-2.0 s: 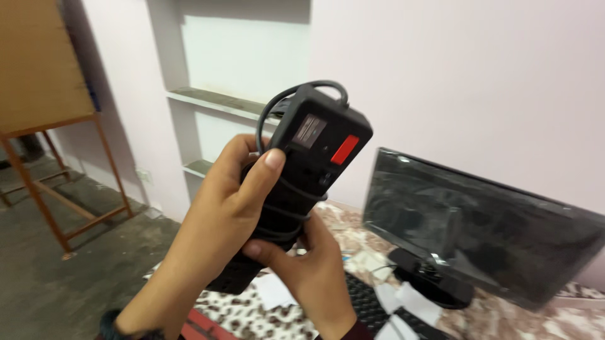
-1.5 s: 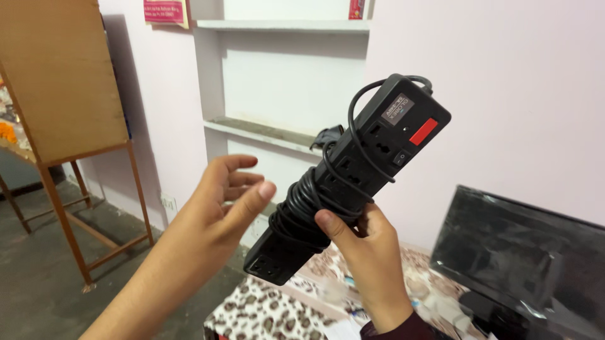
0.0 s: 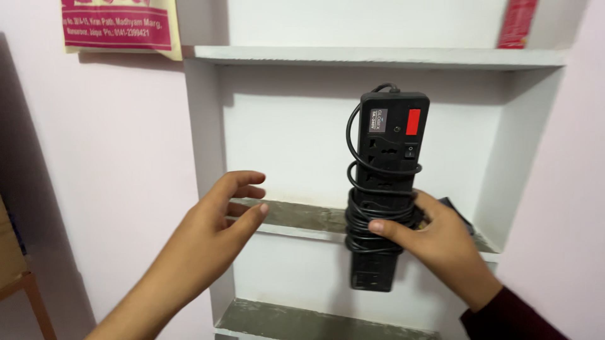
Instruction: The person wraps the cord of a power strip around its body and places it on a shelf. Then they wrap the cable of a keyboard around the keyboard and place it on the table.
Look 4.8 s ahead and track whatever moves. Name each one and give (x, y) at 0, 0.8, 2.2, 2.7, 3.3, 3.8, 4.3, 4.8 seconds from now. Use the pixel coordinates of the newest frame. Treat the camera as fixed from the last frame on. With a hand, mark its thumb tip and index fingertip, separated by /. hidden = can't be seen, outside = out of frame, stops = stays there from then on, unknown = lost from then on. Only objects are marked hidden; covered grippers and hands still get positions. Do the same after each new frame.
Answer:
black power strip with wrapped cord: (384, 192) (315, 178) (276, 202) (277, 204) (298, 203) (291, 206) (291, 206) hidden
left hand: (263, 206)/(263, 182) (262, 179)/(247, 161) (244, 218)/(255, 198) (246, 218)/(254, 201) (279, 210)/(286, 201) (362, 221)/(368, 217) (454, 264)/(464, 262) outside
right hand: (372, 222)/(383, 200) (322, 220)/(332, 190) (284, 218)/(290, 192) (293, 228)/(299, 201) (335, 235)/(336, 219) (413, 244)/(415, 231) outside/(560, 339) unknown

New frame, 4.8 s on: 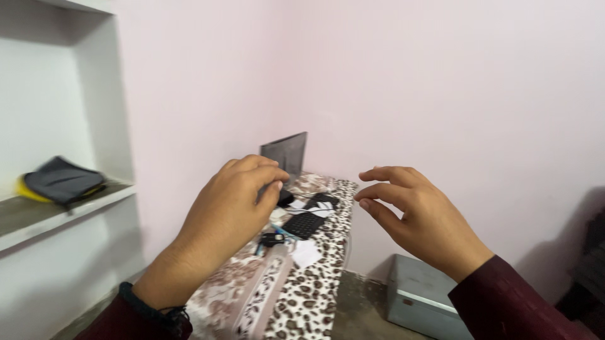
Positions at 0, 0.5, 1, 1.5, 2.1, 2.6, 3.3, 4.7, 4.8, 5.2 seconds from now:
left hand: (275, 187)/(282, 181) (317, 159)/(319, 156) (313, 156)/(313, 155) (330, 157)/(327, 157) (322, 156)/(318, 156) (298, 152)/(294, 154) (288, 183)/(281, 185) (300, 248)/(283, 246) (294, 250)/(283, 251) (297, 257)/(282, 255)
right hand: (365, 206)/(361, 201) (394, 180)/(391, 178) (374, 163)/(371, 164) (392, 162)/(387, 162) (374, 160)/(371, 161) (341, 148)/(338, 150) (313, 165)/(307, 169) (301, 220)/(298, 223) stops

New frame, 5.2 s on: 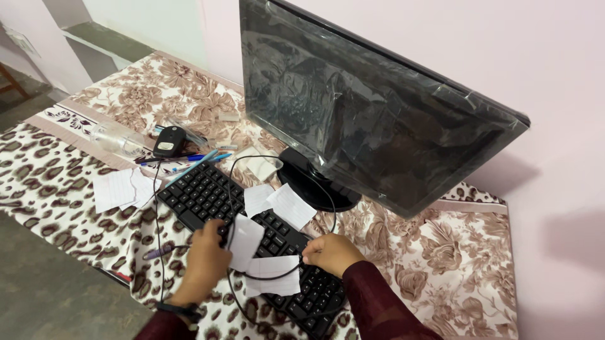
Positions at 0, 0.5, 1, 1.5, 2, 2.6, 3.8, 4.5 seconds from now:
white paper scrap: (245, 242) (175, 184) (212, 179) (207, 180) (222, 181) (182, 149) stops
white paper scrap: (258, 199) (258, 199) (258, 199) (254, 187) (253, 188) (254, 192) (224, 166) (224, 166)
white paper scrap: (273, 276) (273, 276) (273, 276) (273, 276) (273, 276) (273, 276) (290, 268) (289, 202)
left hand: (224, 250)/(219, 219) (161, 196)/(148, 183) (223, 197)/(219, 180) (244, 203)/(248, 184) (216, 198)/(214, 187) (246, 204)/(244, 166) (282, 271)/(292, 249) (230, 201)/(228, 191)
right hand: (306, 259)/(306, 255) (307, 259)/(304, 254) (306, 259)/(303, 255) (307, 262)/(303, 254) (308, 259)/(303, 254) (310, 258)/(306, 254) (310, 258)/(306, 256) (323, 247)/(320, 243)

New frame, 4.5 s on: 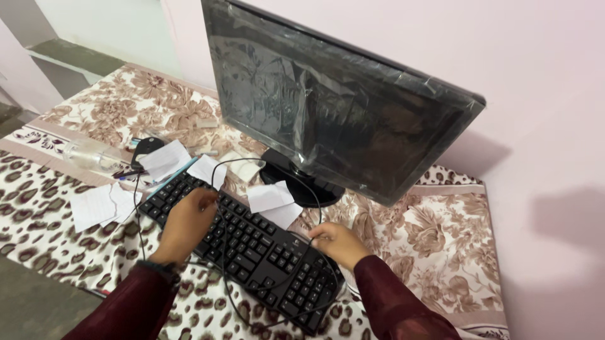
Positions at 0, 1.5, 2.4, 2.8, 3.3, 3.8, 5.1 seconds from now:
black wired keyboard: (244, 247) (246, 217) (257, 215) (264, 216) (274, 165) (270, 125) (247, 154)
left hand: (215, 206)/(212, 196) (216, 194)/(198, 177) (150, 184)/(146, 184) (135, 175)/(127, 179) (78, 115)/(74, 95) (244, 130)/(213, 117) (235, 193)/(259, 163)
right hand: (312, 243)/(309, 240) (278, 224)/(290, 209) (298, 220)/(291, 198) (305, 222)/(302, 203) (333, 193)/(335, 169) (341, 183)/(344, 158) (341, 223)/(384, 175)

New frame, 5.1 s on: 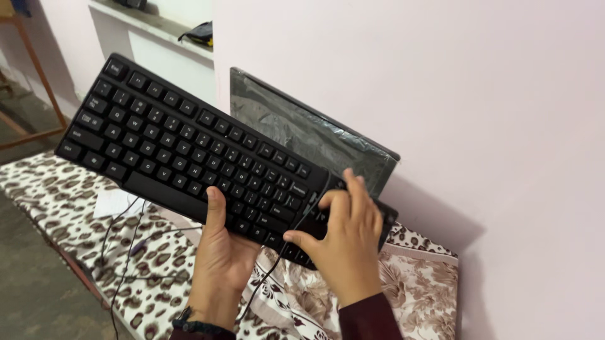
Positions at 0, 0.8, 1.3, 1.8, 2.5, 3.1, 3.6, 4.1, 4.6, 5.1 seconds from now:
black wired keyboard: (222, 165) (269, 168) (295, 189) (317, 172) (247, 193) (224, 198) (202, 189) (243, 198) (298, 195) (319, 188)
left hand: (209, 191)/(238, 182) (260, 216)/(248, 212) (230, 190)/(241, 189) (244, 184)/(259, 189) (238, 202)/(252, 198) (197, 202)/(238, 229) (159, 196)/(189, 215) (210, 203)/(226, 206) (255, 214)/(249, 203) (257, 206)/(253, 201)
right hand: (284, 237)/(324, 207) (295, 212)/(349, 185) (325, 209)/(363, 193) (358, 190)/(357, 193) (278, 212)/(249, 232) (257, 239)/(224, 258) (328, 193)/(302, 197) (274, 214)/(292, 203) (336, 206)/(326, 220) (356, 209)/(345, 216)

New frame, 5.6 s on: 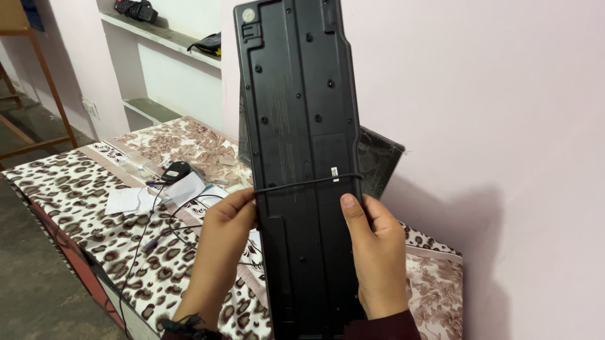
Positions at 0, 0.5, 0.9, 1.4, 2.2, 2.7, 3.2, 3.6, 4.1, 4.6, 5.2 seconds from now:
black wired keyboard: (304, 175) (269, 181) (237, 198) (226, 202) (211, 190) (213, 183) (271, 204) (322, 225) (342, 205) (289, 219) (246, 222)
left hand: (257, 199)/(273, 190) (212, 181)/(232, 218) (193, 186)/(220, 200) (189, 190)/(218, 206) (157, 188)/(173, 213) (163, 182)/(165, 199) (260, 200)/(232, 198) (314, 237)/(315, 203) (253, 195)/(253, 180) (219, 190)/(241, 188) (223, 205)/(234, 198)
right hand: (345, 191)/(337, 204) (306, 205)/(296, 206) (264, 234)/(278, 188) (244, 233)/(242, 224) (265, 225)/(266, 242) (256, 231)/(250, 236) (266, 221)/(251, 250) (340, 206)/(287, 225) (330, 209)/(310, 225) (299, 248)/(282, 225) (262, 257)/(252, 230)

